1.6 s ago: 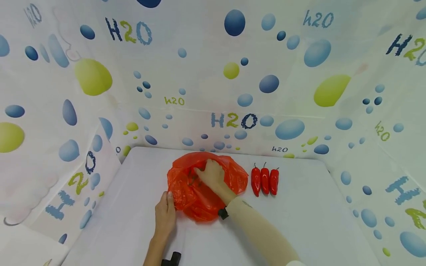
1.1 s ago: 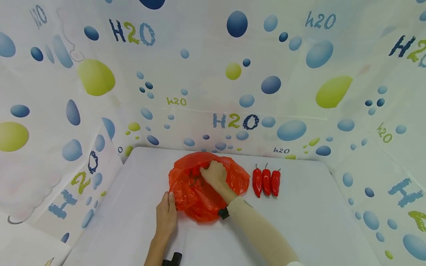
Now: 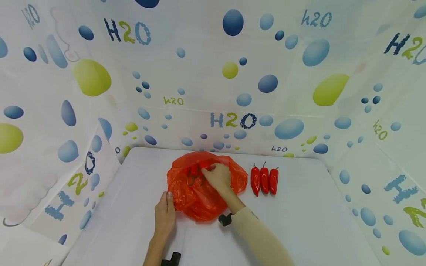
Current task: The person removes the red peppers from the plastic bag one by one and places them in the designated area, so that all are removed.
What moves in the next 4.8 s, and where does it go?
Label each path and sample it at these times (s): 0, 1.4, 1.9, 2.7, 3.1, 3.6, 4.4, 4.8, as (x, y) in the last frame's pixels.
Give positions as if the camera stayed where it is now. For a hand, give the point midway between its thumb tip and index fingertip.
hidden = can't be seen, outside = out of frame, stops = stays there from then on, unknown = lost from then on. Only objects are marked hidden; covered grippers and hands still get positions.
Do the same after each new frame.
red pepper: (207, 166) (218, 166) (225, 164) (240, 166) (246, 170) (249, 174) (251, 179) (253, 179)
right hand: (200, 170) (217, 173) (224, 173) (237, 175) (242, 178) (245, 182) (246, 187) (249, 190)

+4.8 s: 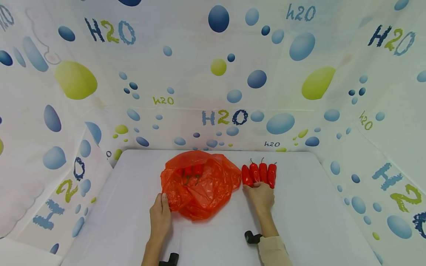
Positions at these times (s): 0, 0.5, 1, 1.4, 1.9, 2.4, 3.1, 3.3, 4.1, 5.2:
right hand: (243, 186) (246, 190) (248, 190) (249, 185) (242, 173) (227, 172) (208, 172) (204, 172) (194, 171) (196, 171)

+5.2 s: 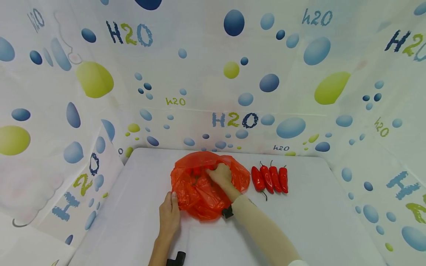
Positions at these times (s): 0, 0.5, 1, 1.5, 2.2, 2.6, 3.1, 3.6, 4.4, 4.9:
red pepper: (209, 168) (212, 168) (216, 169) (219, 169) (225, 171) (231, 172) (240, 177) (252, 184) (270, 194) (280, 198)
right hand: (205, 171) (207, 173) (211, 171) (214, 172) (223, 175) (228, 178) (238, 182) (249, 189) (266, 198) (276, 203)

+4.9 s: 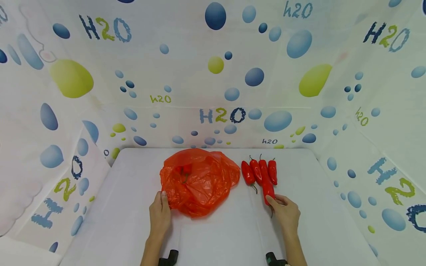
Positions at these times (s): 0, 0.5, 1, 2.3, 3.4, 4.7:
red pepper: (268, 191) (274, 194) (275, 197) hidden (274, 198) (274, 198)
right hand: (265, 196) (272, 200) (274, 202) (255, 185) (210, 174) (189, 166)

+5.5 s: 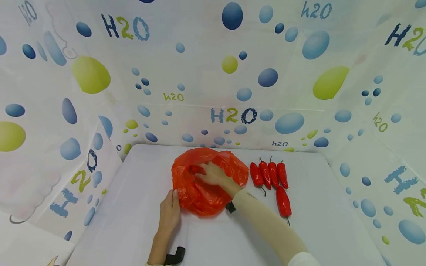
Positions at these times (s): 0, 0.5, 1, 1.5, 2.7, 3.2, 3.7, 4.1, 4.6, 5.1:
red pepper: (198, 169) (204, 168) (209, 167) (216, 168) (236, 172) (246, 178) (256, 186) (262, 191) (270, 195) (275, 198)
right hand: (190, 169) (197, 169) (204, 166) (211, 169) (233, 177) (242, 183) (252, 190) (258, 195) (265, 200) (271, 203)

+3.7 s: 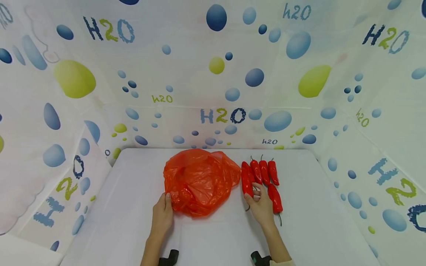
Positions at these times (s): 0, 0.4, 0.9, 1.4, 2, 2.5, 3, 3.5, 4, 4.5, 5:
red pepper: (247, 185) (253, 189) (260, 193) (265, 196) (268, 197) stops
right hand: (243, 189) (249, 193) (256, 198) (262, 200) (267, 204) (268, 203) (258, 194) (232, 189) (208, 187) (195, 189) (188, 191)

